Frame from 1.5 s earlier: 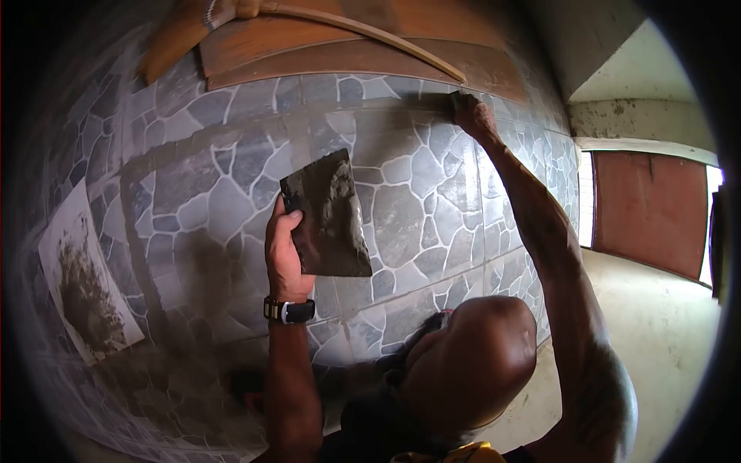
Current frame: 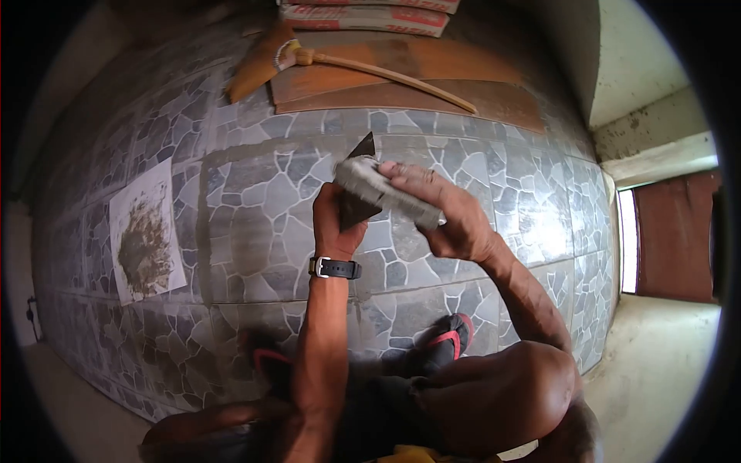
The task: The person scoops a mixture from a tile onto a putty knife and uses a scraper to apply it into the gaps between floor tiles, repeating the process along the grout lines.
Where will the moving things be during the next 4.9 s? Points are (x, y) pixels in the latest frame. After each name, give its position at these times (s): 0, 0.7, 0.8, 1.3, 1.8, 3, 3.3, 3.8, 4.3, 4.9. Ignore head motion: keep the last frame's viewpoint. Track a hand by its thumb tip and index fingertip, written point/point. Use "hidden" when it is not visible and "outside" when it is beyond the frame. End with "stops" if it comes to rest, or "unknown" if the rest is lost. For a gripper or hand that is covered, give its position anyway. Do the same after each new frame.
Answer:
wide metal putty knife: (359, 185) (367, 183) (354, 186) (307, 183) (247, 127) (203, 226) (210, 226) (226, 203) (212, 215) (200, 232)
small gray scraper: (388, 193) (491, 155) (502, 144) (375, 142) (367, 112) (318, 132) (329, 141) (328, 274) (359, 256) (334, 181)
left hand: (334, 180)/(352, 168) (347, 175)/(359, 160) (334, 180)/(344, 164) (286, 181)/(293, 166) (221, 126)/(229, 122) (184, 218)/(196, 205) (190, 216)/(203, 205) (206, 191)/(221, 179) (193, 206)/(207, 194) (182, 226)/(191, 214)
right hand: (419, 212)/(397, 182) (498, 162)/(499, 157) (501, 152)/(502, 148) (371, 147)/(382, 142) (374, 105)/(368, 110) (328, 132)/(320, 129) (333, 143)/(327, 139) (339, 287)/(325, 268) (362, 264)/(368, 256) (347, 185)/(337, 175)

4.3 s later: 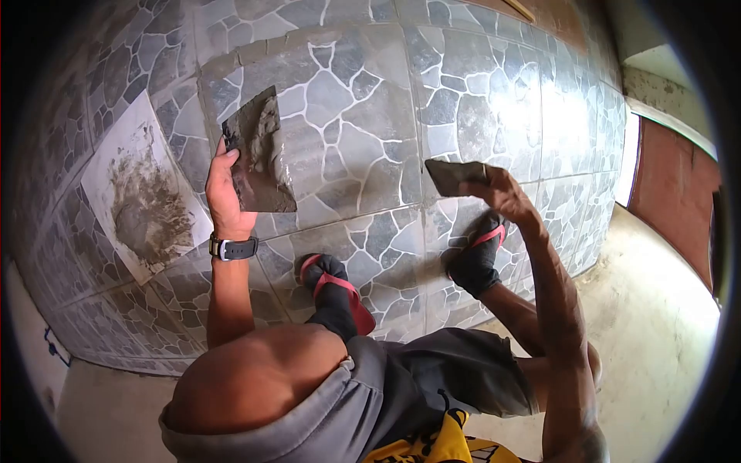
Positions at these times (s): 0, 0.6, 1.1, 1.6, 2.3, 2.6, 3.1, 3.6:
wide metal putty knife: (261, 153) (236, 175) (251, 157) (273, 145) (282, 139) (284, 132) (279, 110) (245, 134)
small gray scraper: (454, 177) (418, 88) (401, 62) (428, 213) (346, 136) (354, 106) (332, 169) (368, 102)
left hand: (229, 150)/(241, 124) (209, 177)/(213, 155) (221, 158)/(229, 135) (244, 141)/(255, 117) (258, 138)/(276, 111) (258, 132)/(273, 108) (255, 120)/(269, 87) (218, 143)/(221, 118)
right hand: (463, 189)/(460, 176) (435, 94)/(423, 82) (421, 69)/(411, 63) (444, 223)/(431, 210) (376, 159)/(359, 124) (397, 125)/(365, 102) (366, 196)/(334, 166) (404, 119)/(386, 106)

